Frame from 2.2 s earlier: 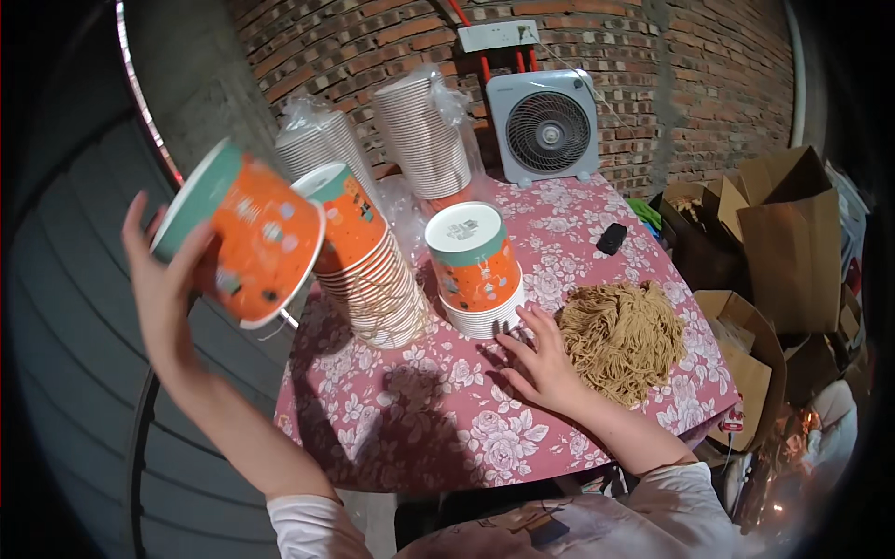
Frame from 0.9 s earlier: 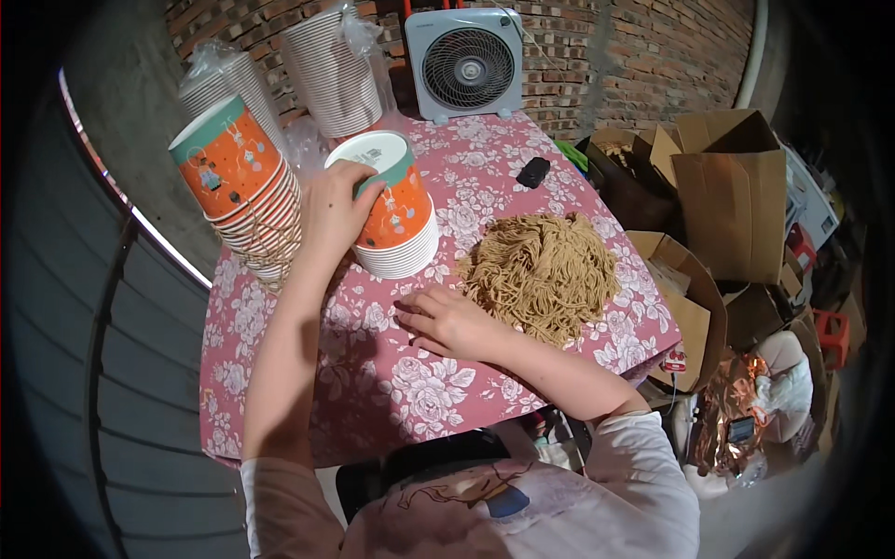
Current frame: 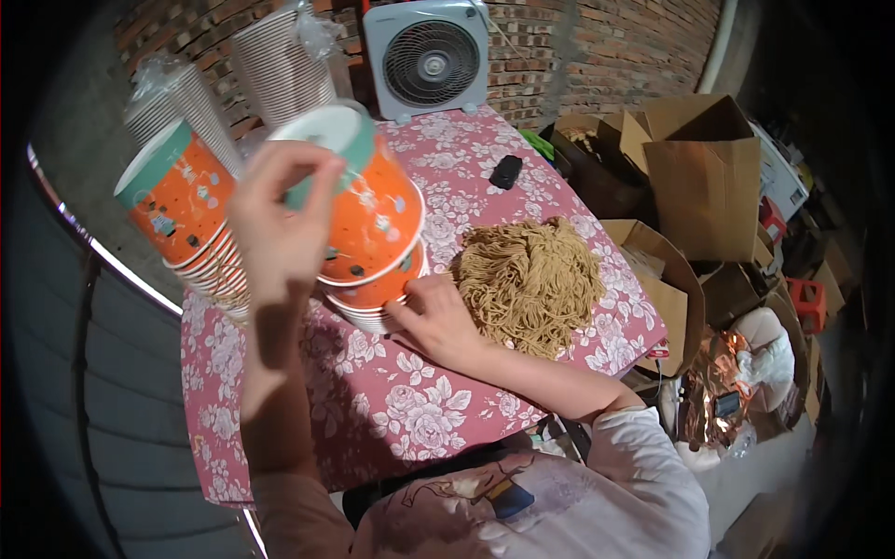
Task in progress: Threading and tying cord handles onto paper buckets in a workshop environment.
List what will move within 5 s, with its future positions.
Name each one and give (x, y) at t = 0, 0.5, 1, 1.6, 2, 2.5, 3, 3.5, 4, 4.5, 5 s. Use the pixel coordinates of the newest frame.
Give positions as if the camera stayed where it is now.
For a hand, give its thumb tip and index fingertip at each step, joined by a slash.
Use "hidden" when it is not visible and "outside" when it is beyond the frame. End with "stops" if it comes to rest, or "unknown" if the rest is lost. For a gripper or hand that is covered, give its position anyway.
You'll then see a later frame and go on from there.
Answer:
orange paper bucket with teal band: (352, 196) (330, 331) (332, 332) (337, 354) (337, 354) (337, 354) (337, 319) (345, 300) (337, 307) (341, 304) (345, 300)
short stack of orange paper buckets: (375, 286) (343, 209) stops
tan twine cord: hidden hidden hidden (393, 418) (420, 427) (426, 394) (381, 276) (379, 316) (363, 318) (365, 316) (365, 302)
left hand: (327, 163)/(322, 161) (263, 354)/(251, 318) (299, 391)/(300, 368) (399, 440)/(383, 419) (429, 449)/(421, 419) (424, 436)/(396, 399) (380, 391)/(379, 370) (362, 326)/(360, 292) (344, 359)/(360, 280) (345, 338)/(356, 273) (358, 313)/(361, 266)
right hand: (404, 326)/(392, 300) (431, 275)/(429, 262) (471, 284)/(474, 278) (401, 420)/(382, 389) (446, 427)/(440, 415) (441, 397)/(437, 386) (395, 273)/(396, 266) (389, 312)/(399, 299) (379, 317)/(387, 303) (380, 318)/(382, 306) (379, 308)/(378, 294)

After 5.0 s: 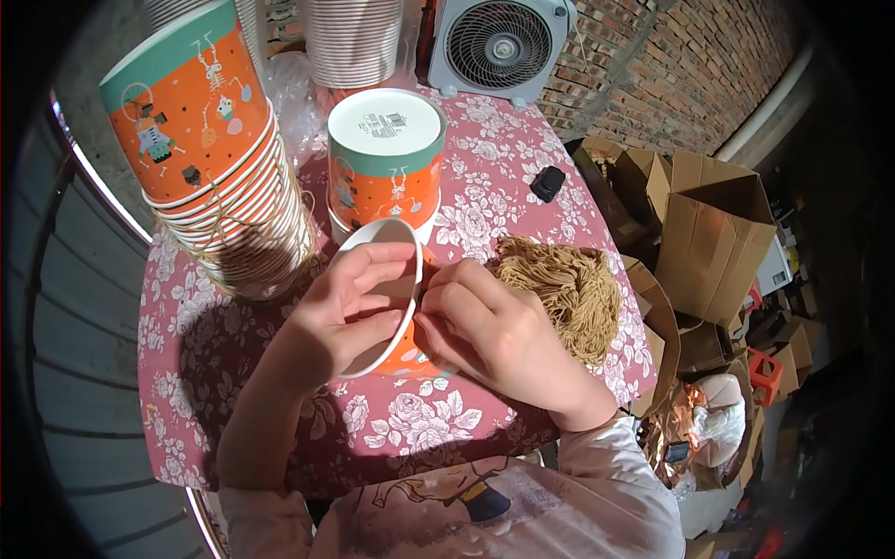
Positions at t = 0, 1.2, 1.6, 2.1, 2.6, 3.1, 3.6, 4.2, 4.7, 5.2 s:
orange paper bucket with teal band: (392, 302) (411, 410) (412, 430) (410, 400) (413, 404) (429, 407) (467, 424) (446, 399) (454, 424) (453, 421)
tan twine cord: (417, 310) (438, 349) (437, 334) (421, 293) (418, 296) (434, 306) (435, 323) (416, 319) (403, 346) (418, 336)
left hand: (397, 317)/(407, 257) (431, 357)/(411, 316) (434, 367)/(423, 345) (412, 327)/(400, 317) (413, 327)/(400, 319) (411, 322)/(409, 322) (447, 343)/(436, 329) (402, 333)/(405, 324) (389, 355)/(387, 345) (400, 337)/(399, 334)
right hand: (431, 320)/(438, 306) (442, 365)/(439, 353) (451, 343)/(457, 321) (461, 317)/(434, 287) (439, 321)/(415, 294) (439, 306)/(437, 297) (436, 324)/(441, 312) (434, 333)/(430, 318) (415, 350)/(424, 340) (421, 347)/(435, 340)

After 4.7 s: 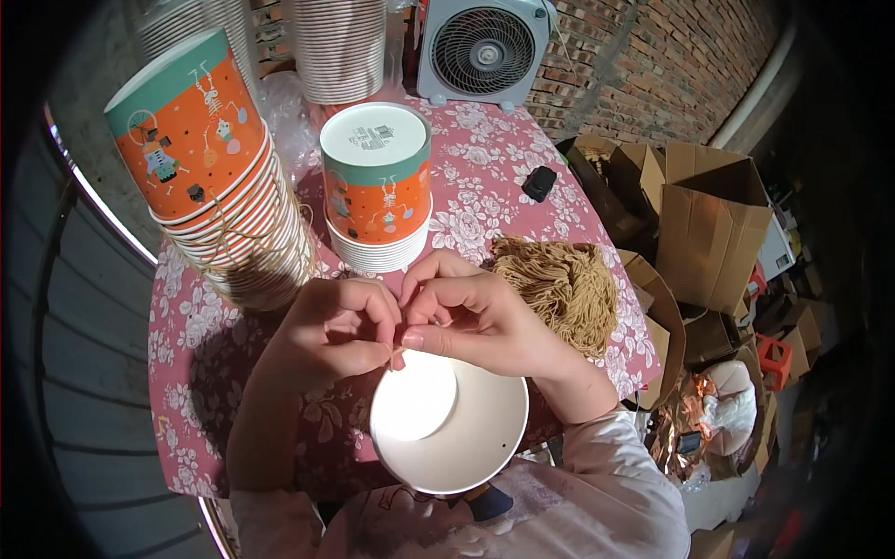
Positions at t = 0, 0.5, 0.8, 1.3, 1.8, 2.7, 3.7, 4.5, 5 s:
orange paper bucket with teal band: (447, 412) (445, 409) (441, 424) (431, 419) (408, 403) (420, 402) (414, 401) (411, 396) (409, 395)
tan twine cord: (399, 342) (411, 332) (408, 355) (398, 355) (386, 337) (398, 312) (389, 322) (385, 319) (384, 312)
left hand: (387, 353)/(383, 343) (395, 334)/(394, 331) (390, 355)/(388, 342) (389, 370)/(391, 357) (383, 340)/(381, 327) (386, 320)/(374, 291) (374, 320)/(364, 300) (375, 327)/(380, 310) (375, 323)/(378, 315)
right hand: (410, 346)/(418, 336) (415, 342)/(428, 336) (431, 374)/(433, 351) (403, 359)/(402, 349) (395, 354)/(399, 338) (418, 326)/(408, 310) (407, 329)/(406, 316) (402, 323)/(402, 312) (398, 318)/(398, 308)

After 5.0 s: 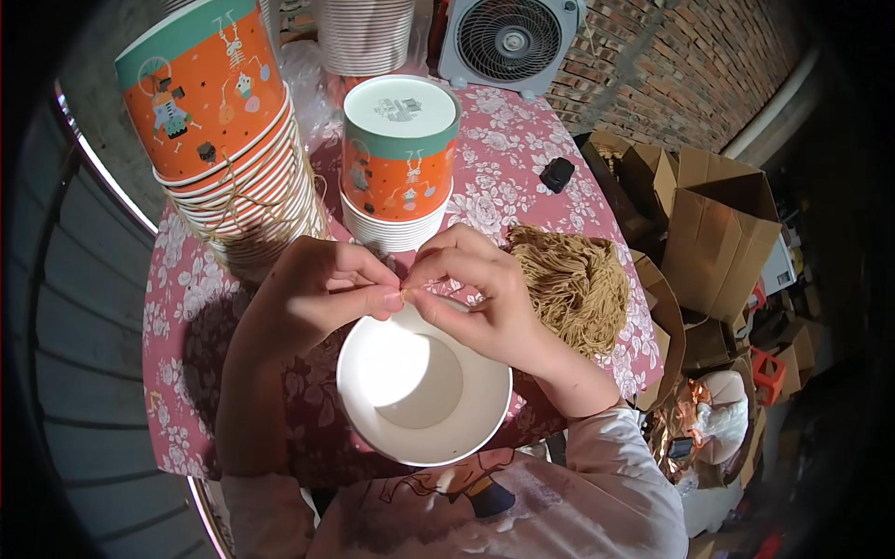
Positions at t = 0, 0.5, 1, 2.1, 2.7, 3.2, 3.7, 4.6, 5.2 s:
tan twine cord: (403, 292) (406, 280) (398, 284) (419, 274) (435, 270) (431, 282) (439, 274) (439, 283) (437, 285)
left hand: (391, 303)/(395, 295) (382, 283)/(383, 278) (385, 277)/(383, 269) (416, 289)/(403, 249) (408, 278)/(400, 257) (407, 284)/(394, 264) (402, 280)/(392, 260) (422, 292)/(421, 282) (424, 293)/(421, 283)
right hand: (417, 300)/(418, 289) (416, 295)/(414, 274) (421, 292)/(414, 274) (437, 263)/(432, 258) (449, 287)/(437, 266) (446, 293)/(445, 280) (470, 282)/(468, 269) (472, 283)/(462, 267) (462, 291)/(452, 279)

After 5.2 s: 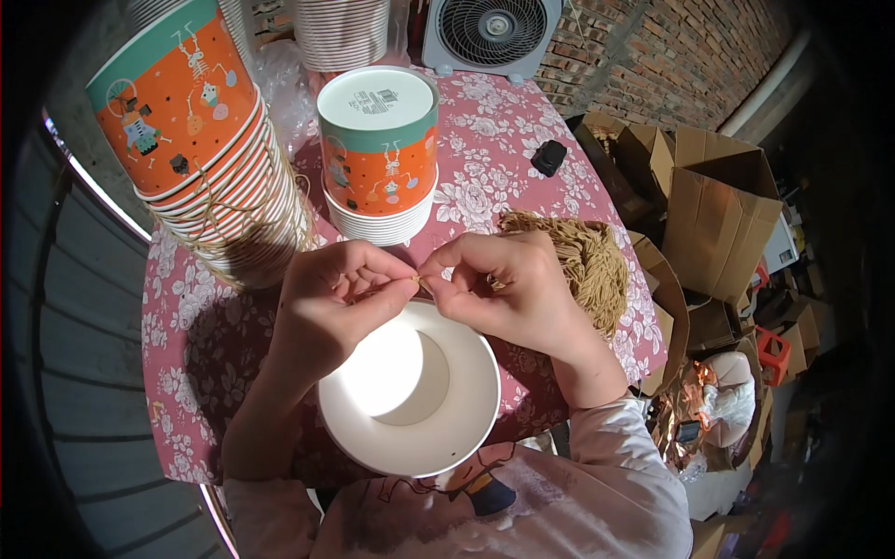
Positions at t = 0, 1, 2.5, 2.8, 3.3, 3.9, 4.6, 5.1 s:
orange paper bucket with teal band: (408, 387) (411, 391) (420, 379) (434, 378) (446, 390) (451, 393) (393, 279) (393, 279)
tan twine cord: (421, 279) (420, 277) (424, 260) (435, 258) (504, 236) (502, 239) (461, 196) (427, 243)
left hand: (408, 289)/(405, 278) (407, 291)/(398, 282) (404, 282)/(398, 275) (403, 289)/(395, 285) (444, 311)/(441, 294) (437, 313)/(433, 302) (444, 352)/(468, 364) (461, 373)/(472, 312)
right hand: (447, 285)/(436, 273) (446, 278)/(445, 271) (471, 230)/(474, 226) (529, 167)/(534, 171) (585, 147)/(586, 155) (576, 158)/(577, 150) (576, 210)/(528, 190) (555, 245)/(433, 236)

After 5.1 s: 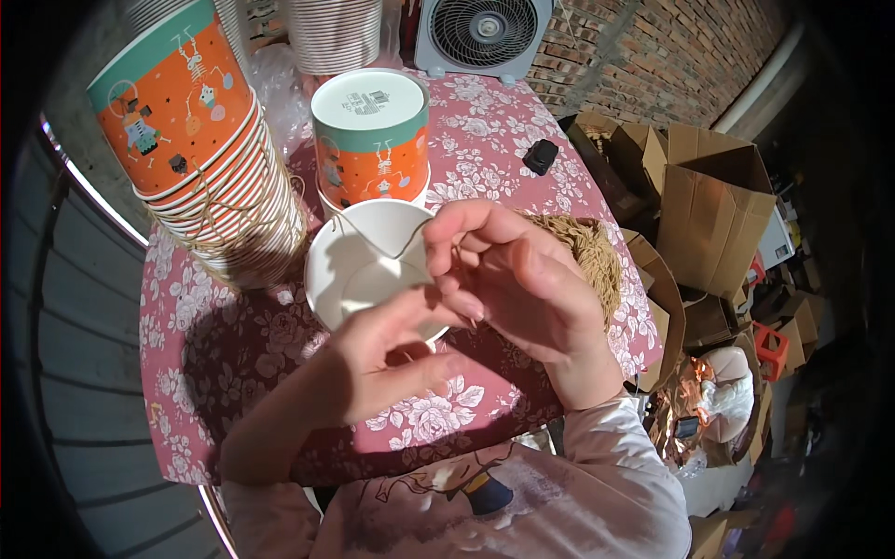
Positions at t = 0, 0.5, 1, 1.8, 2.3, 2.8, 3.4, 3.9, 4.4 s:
orange paper bucket with teal band: (382, 273) (382, 273) (382, 273) (382, 273) (400, 312) (406, 320) (374, 265) (398, 287) (395, 284)
tan twine cord: (415, 235) (449, 279) (395, 274) (414, 245) (424, 282) (434, 251) (404, 275) stops
left hand: (453, 366)/(463, 305) (390, 309)/(396, 304) (388, 302)/(385, 295) (414, 339)/(409, 322) (369, 324)/(388, 271) (378, 324)/(390, 262) (377, 293)/(396, 272) (379, 276)/(384, 248) (383, 284)/(393, 247)
right hand: (538, 233)/(422, 229) (534, 200)/(476, 189) (425, 288)/(406, 276) (469, 290)/(460, 279) (460, 323)/(460, 309) (455, 284)/(451, 263) (429, 289)/(418, 275) (428, 279)/(428, 265) (427, 280)/(425, 265)

